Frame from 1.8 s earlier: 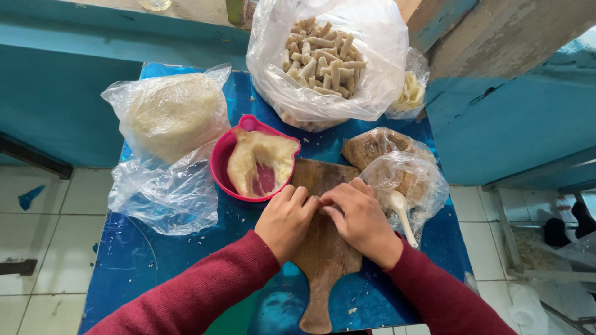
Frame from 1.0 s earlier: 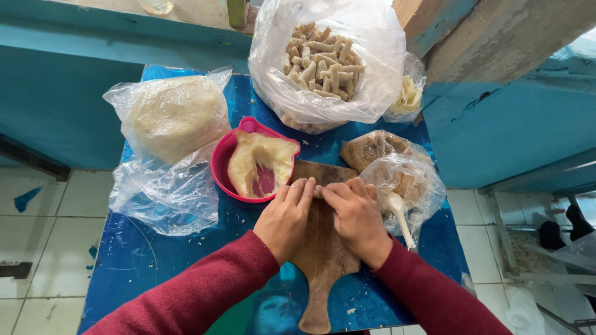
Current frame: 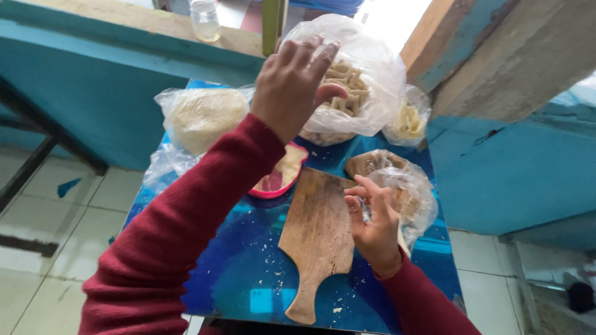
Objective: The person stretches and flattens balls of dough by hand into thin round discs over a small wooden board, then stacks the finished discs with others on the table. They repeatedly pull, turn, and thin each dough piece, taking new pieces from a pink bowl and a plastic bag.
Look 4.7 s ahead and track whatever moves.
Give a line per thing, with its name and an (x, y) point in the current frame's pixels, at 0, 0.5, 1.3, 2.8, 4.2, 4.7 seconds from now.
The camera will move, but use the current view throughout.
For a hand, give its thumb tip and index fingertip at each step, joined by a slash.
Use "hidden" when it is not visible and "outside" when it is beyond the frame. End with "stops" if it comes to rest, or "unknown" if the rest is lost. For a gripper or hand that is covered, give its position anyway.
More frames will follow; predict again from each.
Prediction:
clear plastic bag of dough wrappers: (197, 126) (197, 126) (191, 148) (219, 170) (208, 185) (217, 190)
left hand: (344, 89)/(332, 44) (206, 189)/(197, 159) (238, 159)/(240, 153) (135, 185)/(157, 164) (113, 132)/(123, 134) (118, 140)/(126, 142)
right hand: (346, 196)/(356, 176) (334, 207)/(338, 188) (204, 170)/(206, 157) (213, 154)/(202, 151) (228, 175)/(220, 165) (295, 212)/(286, 195)

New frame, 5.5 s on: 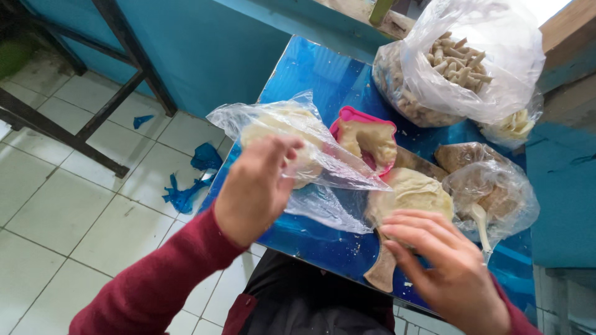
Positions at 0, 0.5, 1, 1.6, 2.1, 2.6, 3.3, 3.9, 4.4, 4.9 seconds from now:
clear plastic bag of dough wrappers: (293, 149) (285, 145) (287, 154) (291, 149) (315, 82) stops
pink bowl of dough paste: (365, 143) (365, 143) (365, 143) (365, 143) (365, 143) (364, 146) (358, 134) (362, 133) (371, 118) (371, 118)
stack of round dough wrappers: (412, 197) (412, 197) (412, 197) (412, 197) (412, 197) (412, 197) (400, 206) (392, 212) (399, 220) (395, 187)
left hand: (299, 171)/(300, 143) (299, 201)/(297, 166) (244, 161)/(261, 130) (288, 177)/(295, 152) (304, 86)/(314, 81) (305, 113)/(328, 92) unknown
right hand: (387, 249)/(387, 229) (261, 174)/(257, 163) (258, 173)/(244, 145) (339, 205)/(338, 163) (344, 240)/(331, 211) (355, 180)/(362, 179) (404, 195)/(411, 173) (385, 204)/(402, 180) (396, 219)/(415, 196) (397, 196)/(425, 171)

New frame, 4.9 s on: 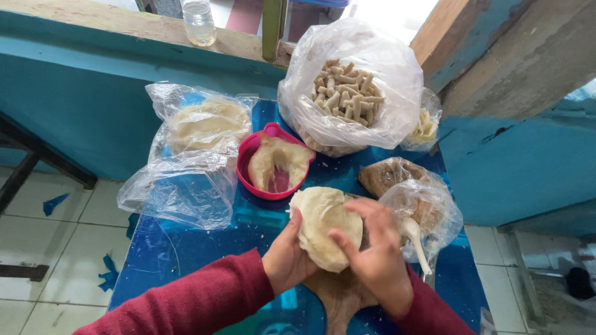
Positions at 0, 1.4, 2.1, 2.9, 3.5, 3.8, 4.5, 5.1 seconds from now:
stack of round dough wrappers: (326, 226) (329, 225) (336, 228) (334, 224) (331, 234) (342, 237) (363, 219) (354, 208)
wrinkled stack of round dough wrappers: hidden hidden hidden hidden hidden hidden (302, 230) (190, 59)
left hand: (293, 208)/(337, 211) (324, 235)/(330, 214) (340, 263)/(340, 222) (325, 239)/(325, 226) (325, 230)/(324, 211) (336, 254)/(327, 229) (281, 205)/(311, 199) (191, 78)/(191, 50)
right hand: (331, 234)/(350, 201) (359, 222)/(339, 210) (342, 254)/(353, 200) (353, 236)/(351, 197) (368, 232)/(351, 204) (361, 230)/(351, 203) (390, 190)/(360, 181) (386, 178)/(359, 171)

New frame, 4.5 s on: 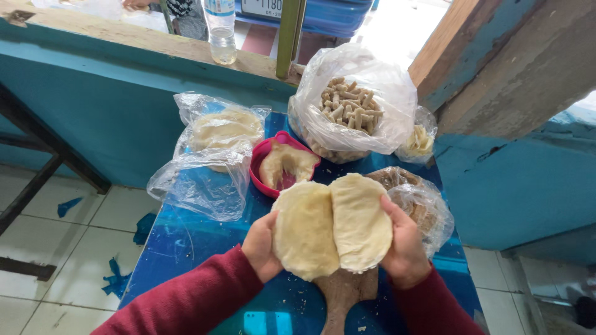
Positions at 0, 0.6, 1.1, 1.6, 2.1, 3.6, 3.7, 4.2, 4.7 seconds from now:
stack of round dough wrappers: (359, 221) (353, 210) (348, 238) (315, 221) (318, 226) (321, 238) stops
wrinkled stack of round dough wrappers: (304, 230) (216, 74) (253, 143) stops
left hand: (285, 207)/(313, 203) (215, 89)/(216, 67) (289, 178)/(312, 165) (284, 202)/(317, 205) (284, 208)/(323, 211) (326, 272)/(336, 237) (328, 272)/(336, 236) (319, 272)/(332, 236) (328, 263)/(336, 242)
right hand: (386, 197)/(358, 189) (382, 187)/(358, 180) (375, 206)/(352, 194) (372, 210)/(371, 192) (358, 220)/(358, 203) (333, 253)/(330, 248) (333, 252)/(330, 247) (340, 251)/(336, 244) (332, 259)/(334, 243)

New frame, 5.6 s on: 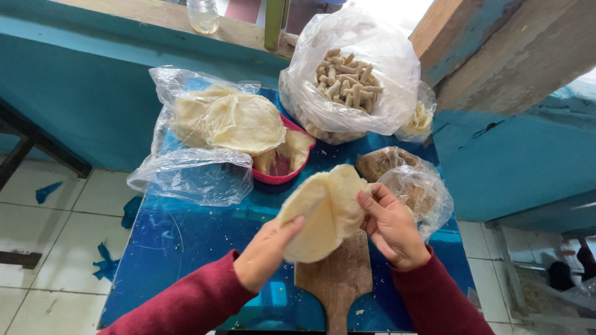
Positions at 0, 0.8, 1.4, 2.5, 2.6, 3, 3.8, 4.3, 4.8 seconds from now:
stack of round dough wrappers: (309, 220) (231, 241) (256, 243) (283, 237) (293, 234) (296, 235) (307, 239) stops
single thin dough wrapper: (347, 197) (326, 232) (335, 238) (337, 234) (328, 222) stops
left hand: (302, 219)/(311, 200) (194, 256)/(215, 223) (217, 253)/(240, 225) (248, 247)/(275, 220) (256, 243)/(286, 217) (272, 246)/(305, 222) (311, 292)/(316, 252) (313, 289)/(320, 247) (319, 280)/(310, 236)
right hand: (365, 194)/(362, 192) (335, 225)/(331, 205) (358, 228)/(350, 205) (341, 282)/(337, 264) (348, 286)/(343, 264) (319, 275)/(312, 263) (321, 283)/(319, 275) (324, 265)/(324, 259) (320, 266)/(321, 257)

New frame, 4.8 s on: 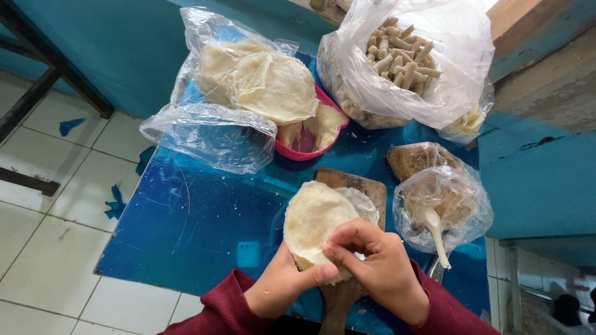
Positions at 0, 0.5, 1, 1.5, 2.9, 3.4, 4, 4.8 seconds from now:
stack of round dough wrappers: (320, 225) (324, 232) (337, 243) (331, 238) (309, 253) (262, 237) (255, 224) (304, 232)
single thin dough wrapper: hidden hidden hidden hidden (352, 224) (414, 188) (349, 228) (361, 210)
left hand: (327, 267)/(326, 220) (320, 268)/(332, 233) (326, 279)/(343, 239) (335, 275)/(342, 244) (298, 254)/(306, 228) (228, 241)/(257, 209) (214, 227)/(247, 204) (275, 243)/(309, 219)
right hand: (330, 252)/(333, 243) (337, 241)/(336, 226) (346, 241)/(346, 239) (332, 252)/(330, 243) (371, 192)/(363, 201) (414, 170)/(406, 178) (354, 213)/(355, 200) (324, 276)/(321, 263)

